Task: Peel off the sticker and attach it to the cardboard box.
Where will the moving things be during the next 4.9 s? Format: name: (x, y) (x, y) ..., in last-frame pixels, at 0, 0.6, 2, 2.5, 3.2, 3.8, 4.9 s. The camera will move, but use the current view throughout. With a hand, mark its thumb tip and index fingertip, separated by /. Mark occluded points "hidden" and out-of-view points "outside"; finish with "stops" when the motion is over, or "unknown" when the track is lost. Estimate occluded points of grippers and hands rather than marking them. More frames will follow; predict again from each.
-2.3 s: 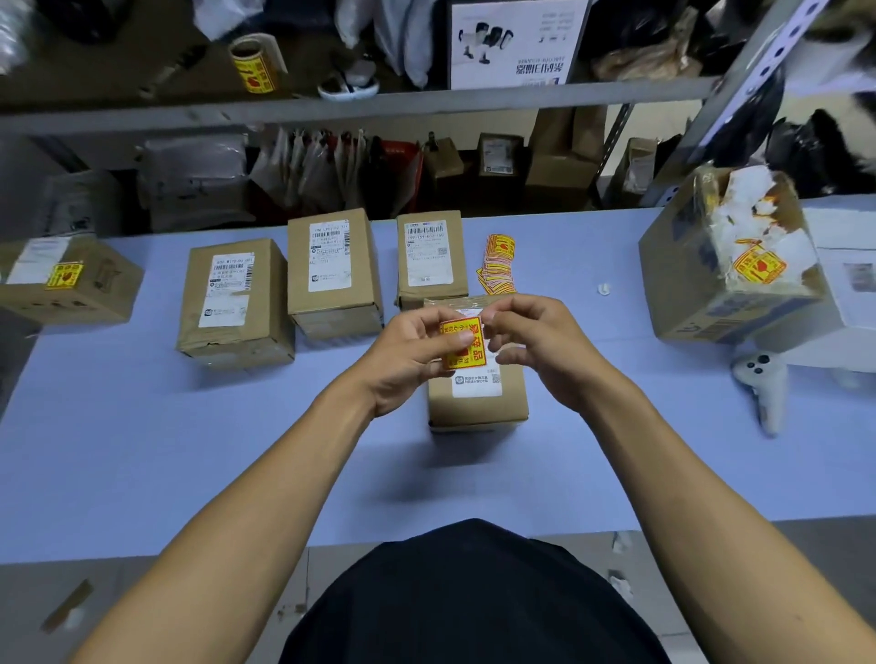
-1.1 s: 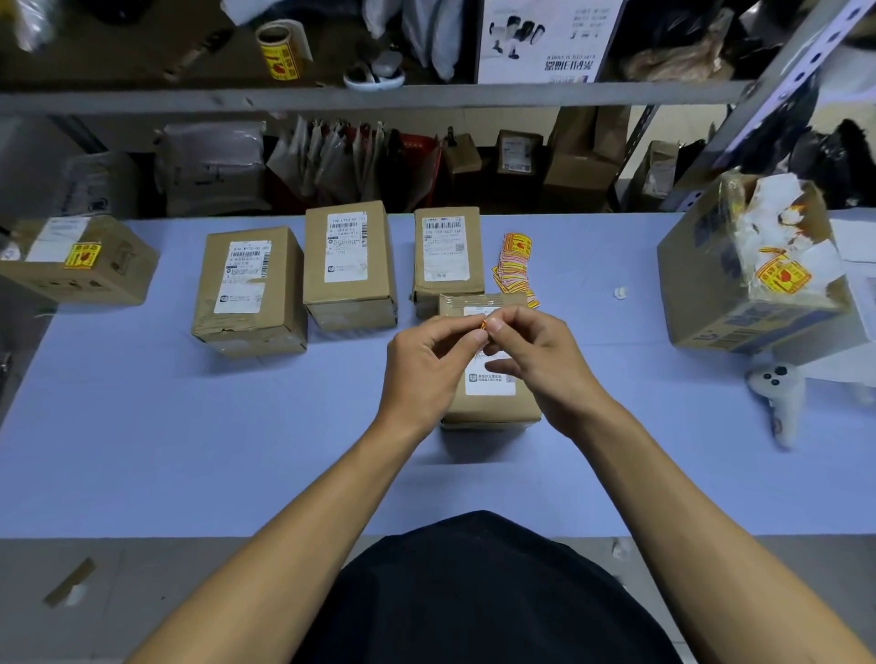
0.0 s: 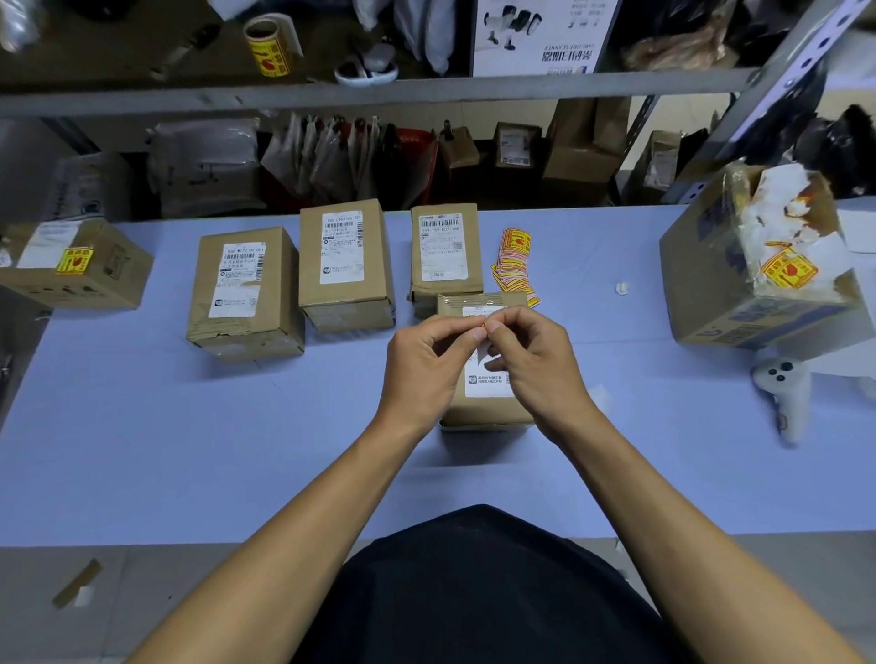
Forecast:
yellow and red fragile sticker: (483, 338) (481, 325) (492, 354) (490, 357) (502, 369) (531, 395) (528, 404)
left hand: (479, 330)/(487, 312) (468, 323)/(478, 328) (469, 349)/(476, 349) (474, 359)/(481, 358) (492, 370)/(491, 371) (519, 386)/(519, 398) (507, 395)/(510, 401)
right hand: (492, 322)/(482, 334) (498, 326)/(494, 337) (527, 377)/(517, 336) (514, 364)/(512, 365) (510, 369)/(505, 365) (544, 388)/(545, 389) (542, 397)/(543, 403)

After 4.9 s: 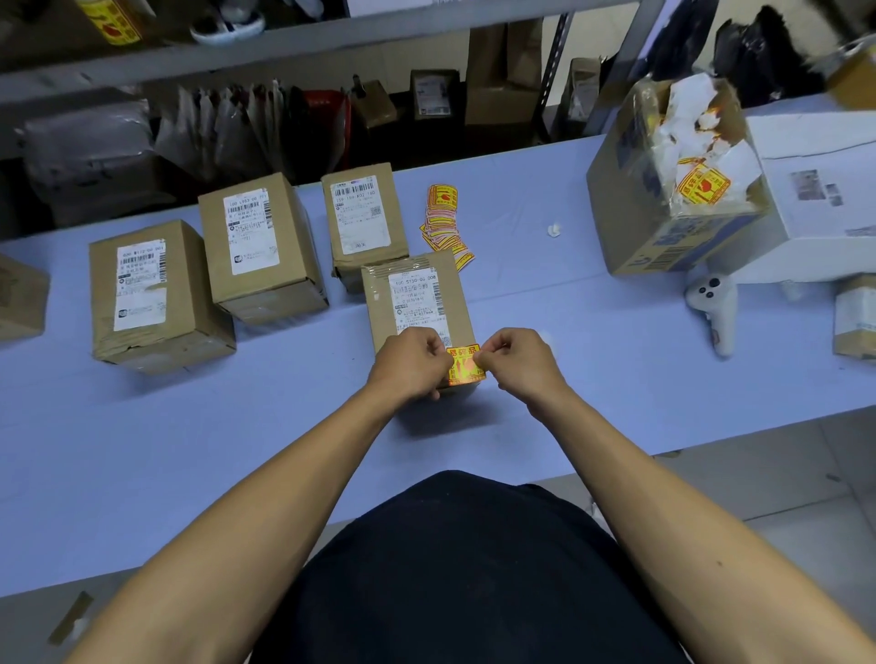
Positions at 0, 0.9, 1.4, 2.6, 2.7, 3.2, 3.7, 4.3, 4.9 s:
cardboard box with white shipping label: (420, 318) (420, 318) (420, 318) (421, 326) (417, 330) (340, 405) (155, 525) (15, 481) outside
yellow and red fragile sticker: (464, 364) (467, 364) (466, 365) (468, 369) (467, 373) (401, 439) (221, 564) (71, 521) (25, 457)
left hand: (441, 358)/(445, 363) (446, 358)/(440, 365) (429, 359)/(413, 367) (399, 314)/(393, 308) (394, 320)/(387, 314) (312, 396)/(305, 387) (110, 526)/(117, 508) outside outside
right hand: (478, 355)/(479, 360) (481, 352)/(485, 357) (455, 355)/(460, 357) (433, 294)/(446, 294) (430, 298)/(443, 297) (344, 373)/(365, 356) (158, 495)/(186, 468) (2, 455)/(52, 437) outside/(25, 387)

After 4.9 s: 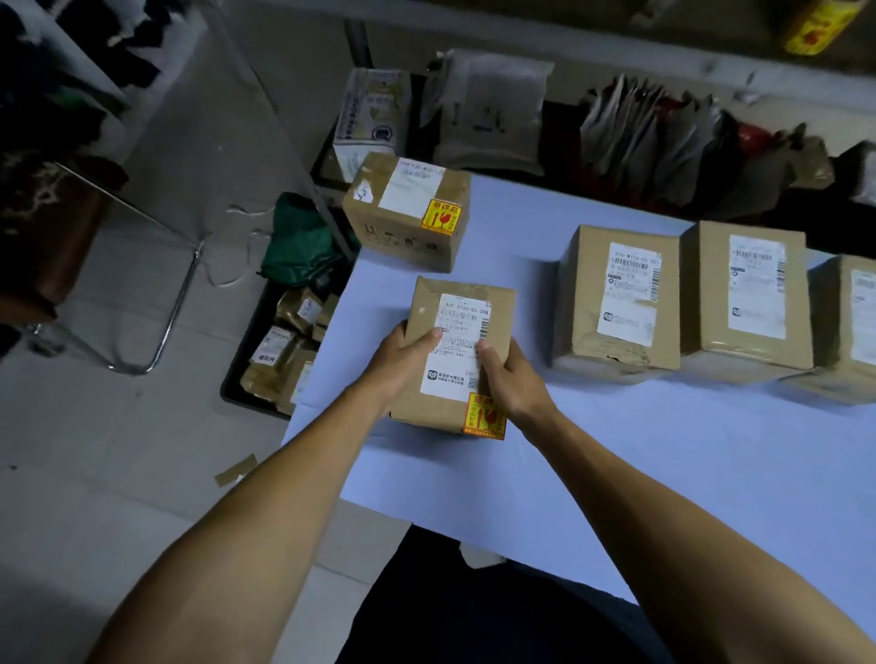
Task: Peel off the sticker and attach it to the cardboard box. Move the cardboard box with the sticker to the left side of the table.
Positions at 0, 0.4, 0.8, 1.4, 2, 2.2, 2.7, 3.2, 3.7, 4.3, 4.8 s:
cardboard box with white shipping label: (456, 356) (455, 331) (453, 328) (442, 327) stops
cardboard box with creased edge and white label: (620, 301) (620, 301) (620, 301) (620, 301) (621, 313) (618, 317) (611, 318) (650, 329) (815, 445) outside outside
yellow and red fragile sticker: (485, 416) (476, 387) stops
left hand: (439, 330)/(436, 325) (438, 303)/(435, 295) (441, 303)/(406, 278) (598, 342)/(596, 291) (617, 366)/(611, 312) (629, 321)/(577, 280) (601, 318)/(582, 291) (634, 338)/(615, 294) (798, 447)/(806, 405) outside outside
right hand: (476, 338)/(484, 340) (473, 309)/(481, 317) (499, 336)/(517, 318) (660, 363)/(671, 329) (643, 372)/(667, 333) (661, 340)/(680, 327) (657, 333)/(656, 315) (702, 374)/(713, 341) outside outside outside

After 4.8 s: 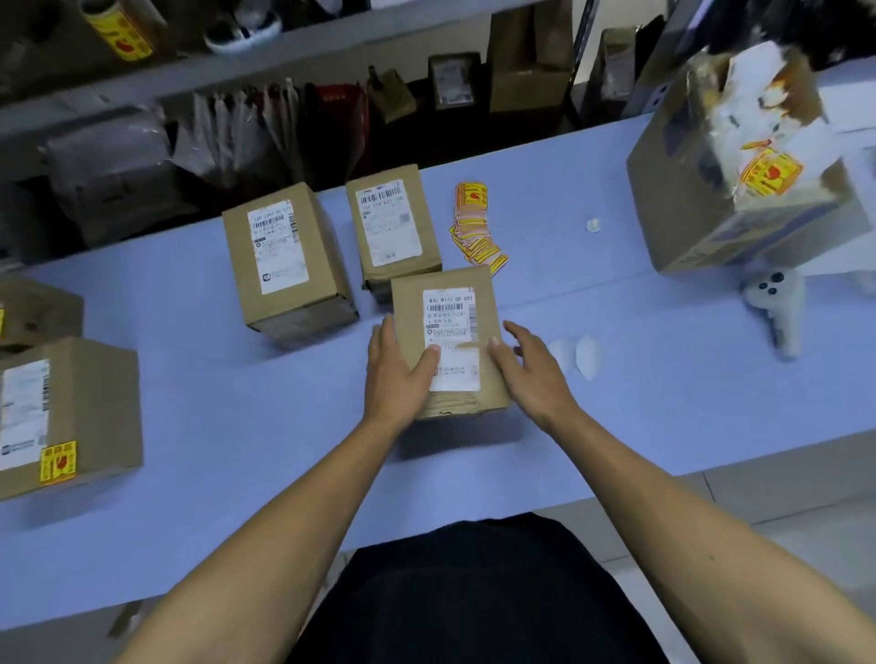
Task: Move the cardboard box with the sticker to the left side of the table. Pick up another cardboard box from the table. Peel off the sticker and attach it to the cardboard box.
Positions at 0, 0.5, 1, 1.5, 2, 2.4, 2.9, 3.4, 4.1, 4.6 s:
yellow and red fragile sticker: (471, 196) (471, 196) (467, 194) (471, 218) (473, 223) (474, 225) (498, 248) (483, 300) (454, 316) (461, 325)
left hand: (433, 348)/(399, 314) (472, 309)/(461, 270) (470, 311)/(461, 271) (470, 311)/(460, 270) (472, 309)/(461, 268) (474, 310)/(462, 269) (471, 309)/(459, 273) (462, 289)/(477, 297) (462, 315)/(456, 300) (468, 322)/(472, 304)
right hand: (492, 337)/(500, 322) (501, 277)/(500, 259) (467, 219)/(475, 190) (483, 235)/(481, 228) (490, 250)/(488, 248) (492, 262)/(494, 262) (512, 239)/(503, 241) (490, 301)/(490, 292) (479, 318)/(477, 320) (484, 309)/(478, 315)

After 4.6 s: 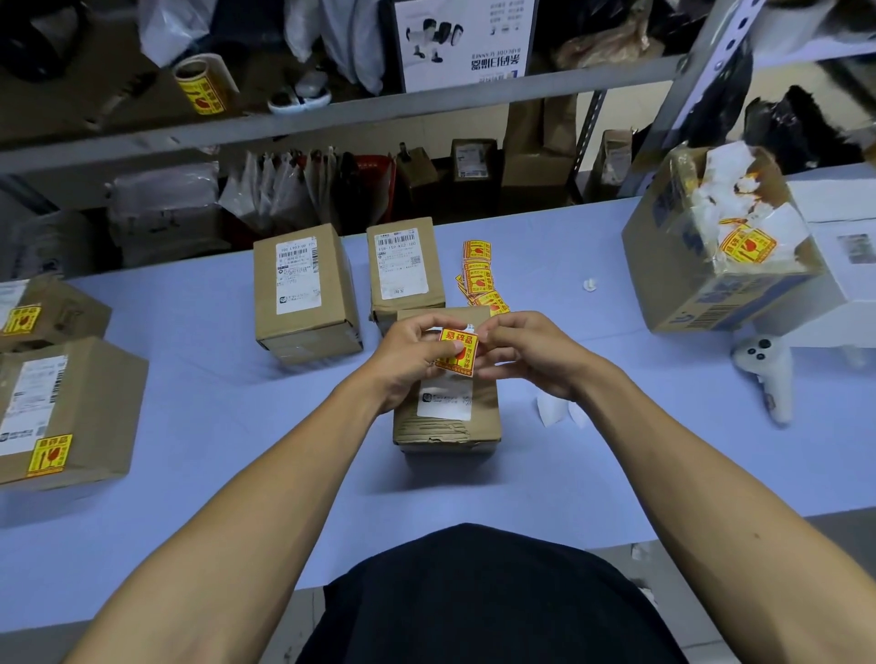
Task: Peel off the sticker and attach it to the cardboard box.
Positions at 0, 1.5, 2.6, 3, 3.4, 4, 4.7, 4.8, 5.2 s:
white sticker backing paper: hidden hidden hidden hidden hidden hidden (514, 356) (535, 391) (550, 398)
left hand: (463, 346)/(468, 329) (453, 332)/(461, 332) (452, 336)/(455, 341) (459, 336)/(463, 337) (459, 334)/(463, 335) (461, 333)/(466, 334) (424, 335)/(438, 341) (424, 335)/(438, 341) (434, 336)/(446, 344)
right hand: (479, 335)/(473, 340) (470, 333)/(460, 339) (466, 337)/(459, 346) (472, 339)/(468, 348) (470, 337)/(466, 346) (469, 337)/(470, 349) (539, 358)/(533, 371) (548, 375)/(547, 390) (558, 407)/(561, 393)

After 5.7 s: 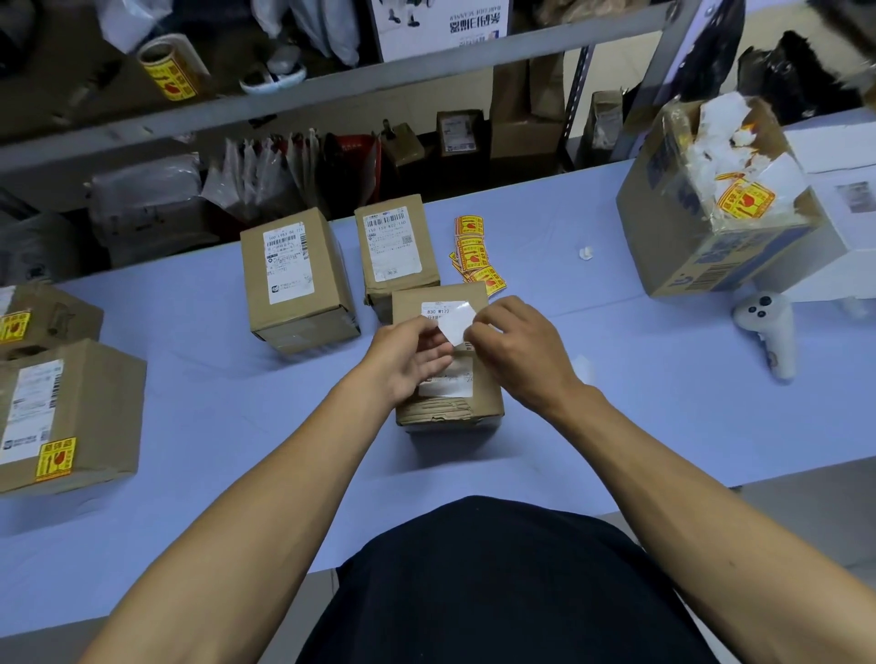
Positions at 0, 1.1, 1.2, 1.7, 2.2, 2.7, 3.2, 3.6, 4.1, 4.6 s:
yellow and red fragile sticker: (456, 323) (460, 331) (457, 338) (478, 331) (480, 376) (485, 392) stops
left hand: (435, 326)/(442, 328) (459, 326)/(463, 328) (459, 328)/(461, 328) (459, 330)/(462, 330) (459, 378)/(462, 384) (464, 388)/(463, 399) (465, 389)/(464, 401) (470, 391)/(459, 399) (469, 373)/(438, 386) (433, 355)/(423, 350)
right hand: (486, 337)/(482, 339) (471, 330)/(467, 322) (468, 332)/(468, 332) (488, 336)/(493, 332) (490, 373)/(495, 378) (491, 387)/(505, 384) (490, 390)/(512, 387) (493, 390)/(512, 388) (484, 372)/(503, 388) (484, 366)/(502, 354)

